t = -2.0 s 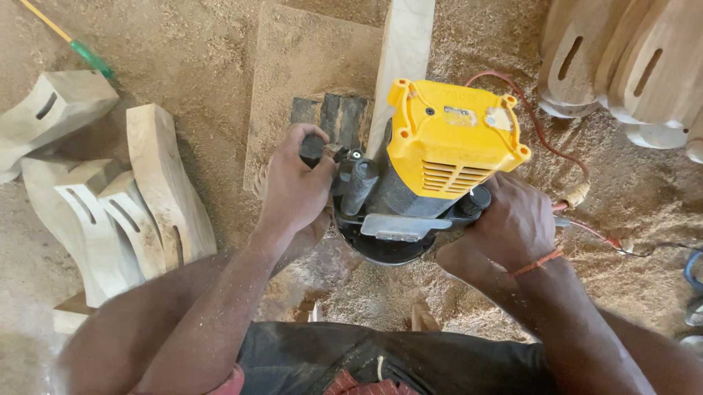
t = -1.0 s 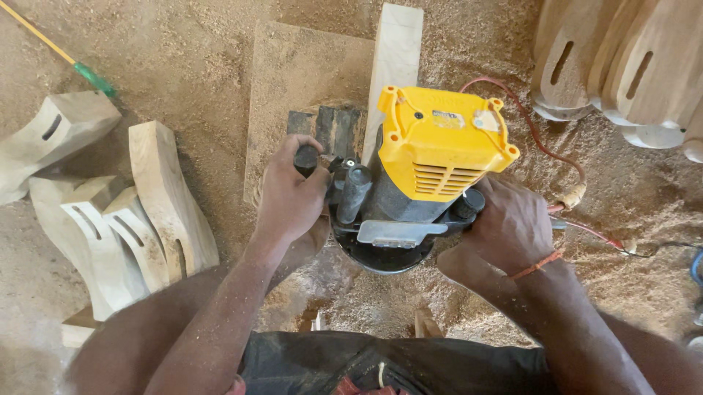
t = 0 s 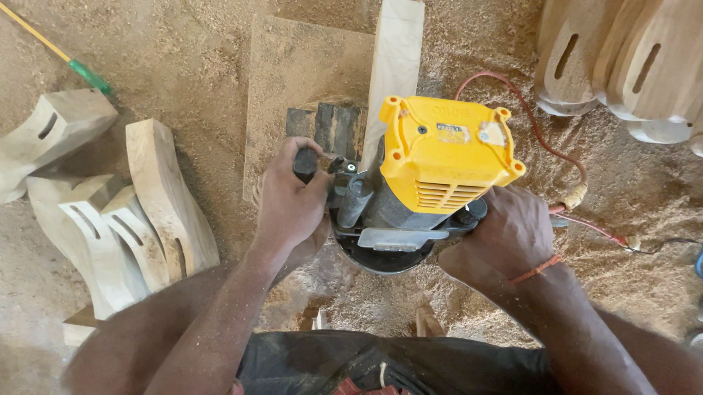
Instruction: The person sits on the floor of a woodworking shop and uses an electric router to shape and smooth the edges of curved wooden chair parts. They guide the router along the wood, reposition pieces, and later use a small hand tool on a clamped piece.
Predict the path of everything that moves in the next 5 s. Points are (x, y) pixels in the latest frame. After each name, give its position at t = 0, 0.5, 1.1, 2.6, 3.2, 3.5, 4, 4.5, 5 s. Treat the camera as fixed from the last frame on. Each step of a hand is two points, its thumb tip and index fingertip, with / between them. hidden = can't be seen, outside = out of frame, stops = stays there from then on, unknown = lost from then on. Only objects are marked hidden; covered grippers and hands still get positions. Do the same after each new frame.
yellow and black electric router: (416, 184) (419, 190) (416, 194) (413, 198) (412, 203) (409, 203) (407, 209) (406, 208) (405, 213)
left hand: (321, 174)/(318, 155) (322, 180)/(321, 163) (321, 185)/(318, 166) (316, 190)/(312, 171) (314, 195)/(309, 175) (311, 196)/(307, 176) (308, 201)/(303, 183) (311, 202)/(307, 184) (310, 207)/(304, 186)
right hand: (457, 234)/(451, 200) (461, 244)/(455, 197) (464, 251)/(459, 203) (453, 226)/(468, 207) (443, 235)/(461, 212) (443, 233)/(459, 211) (447, 233)/(457, 214) (450, 235)/(457, 213) (447, 240)/(455, 220)

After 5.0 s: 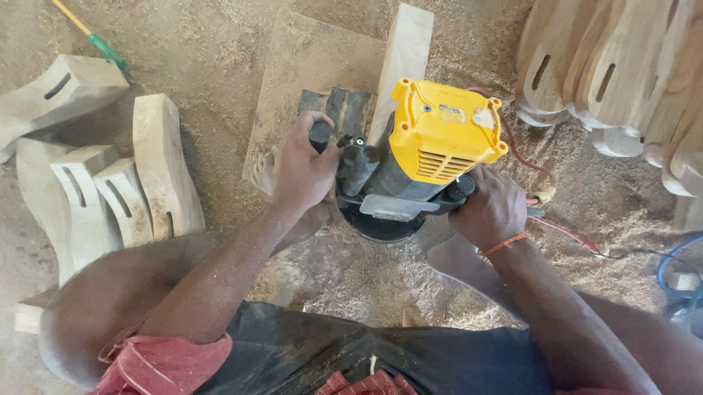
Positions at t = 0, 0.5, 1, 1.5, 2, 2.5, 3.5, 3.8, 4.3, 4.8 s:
yellow and black electric router: (417, 160) (416, 163) (416, 166) (412, 170) (411, 172) (409, 176) (401, 189) (401, 194) (396, 186) (412, 166)
left hand: (331, 148)/(327, 127) (329, 150)/(327, 132) (331, 152)/(328, 134) (328, 156)/(325, 138) (329, 156)/(325, 137) (328, 159)/(325, 141) (322, 172)/(319, 153) (323, 176)/(317, 157) (315, 168)/(314, 151) (335, 145)/(331, 138)
right hand: (453, 193)/(461, 172) (450, 197)/(460, 175) (453, 198)/(460, 176) (444, 202)/(454, 176) (444, 204)/(452, 179) (439, 208)/(450, 183) (435, 219)/(442, 203) (433, 221)/(440, 207) (434, 220)/(438, 204) (438, 210)/(457, 181)

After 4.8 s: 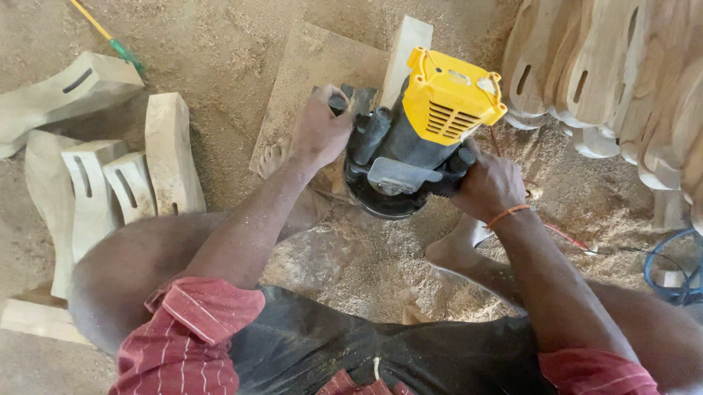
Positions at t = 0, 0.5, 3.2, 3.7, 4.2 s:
yellow and black electric router: (421, 134) (425, 124) (474, 110) (446, 123) (427, 163)
right hand: (446, 177)/(463, 149) (449, 170)/(463, 139) (481, 155)/(486, 142) (467, 166)/(480, 151) (456, 190)/(454, 170)

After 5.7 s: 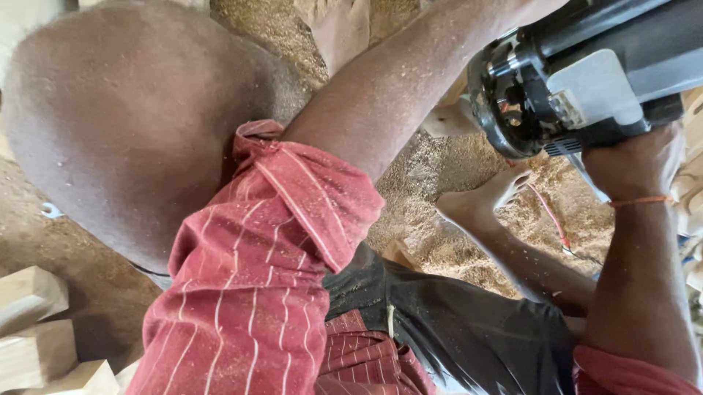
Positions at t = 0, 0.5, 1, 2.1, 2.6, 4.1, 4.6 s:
yellow and black electric router: (615, 60) (617, 68) (569, 108) (629, 62) (573, 106) (584, 90) (655, 36)
right hand: (596, 126)/(611, 114) (607, 133)/(618, 120) (542, 152)/(561, 146) (589, 131)/(604, 120) (540, 146)/(563, 142) (555, 140)/(570, 134) (602, 123)/(625, 98)

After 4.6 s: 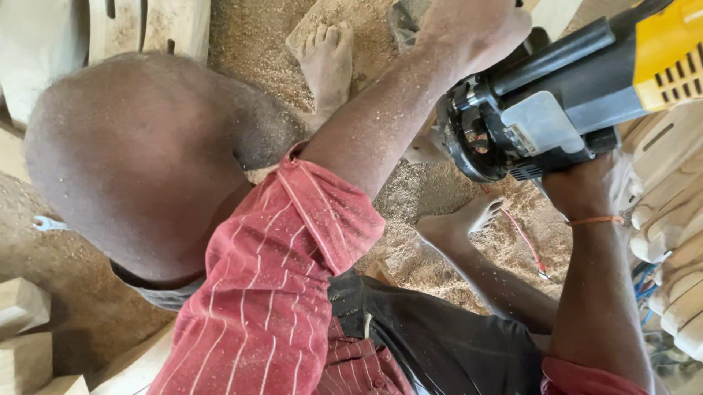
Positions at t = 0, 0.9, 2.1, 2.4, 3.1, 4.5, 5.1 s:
yellow and black electric router: (582, 88) (540, 112) (528, 138) (571, 96) (542, 118) (529, 130) (574, 85)
left hand: (510, 18)/(509, 14) (476, 47)/(477, 16) (467, 73)/(469, 39) (491, 32)/(488, 33) (467, 50)/(473, 27) (465, 66)/(473, 38) (505, 9)/(494, 3)
right hand: (549, 159)/(566, 137) (517, 164)/(533, 161) (513, 173)/(529, 164) (539, 154)/(558, 142) (526, 163)/(535, 156) (510, 167)/(537, 146) (549, 148)/(568, 140)

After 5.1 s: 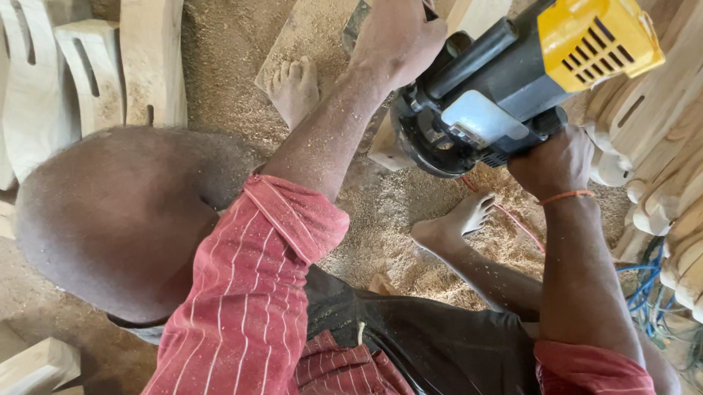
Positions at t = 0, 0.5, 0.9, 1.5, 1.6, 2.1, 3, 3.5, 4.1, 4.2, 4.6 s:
yellow and black electric router: (516, 82) (497, 106) (475, 119) (480, 85) (475, 87) (445, 116) (441, 108) (453, 86) (454, 76) (441, 96) (431, 109)
left hand: (433, 28)/(423, 23) (412, 54)/(413, 38) (393, 72)/(400, 51) (397, 33)/(401, 24) (390, 42)/(394, 31) (376, 66)/(382, 51) (378, 58)/(383, 42) (383, 33)/(386, 27) (380, 33)/(385, 24) (373, 48)/(378, 38) (370, 57)/(378, 38)
right hand: (512, 142)/(528, 132) (493, 154)/(510, 141) (481, 159)/(493, 134) (491, 143)/(519, 120) (490, 149)/(513, 127) (475, 161)/(483, 149) (471, 158)/(484, 146) (484, 147)/(498, 124) (487, 141)/(504, 112) (478, 147)/(488, 132) (473, 153)/(481, 137)

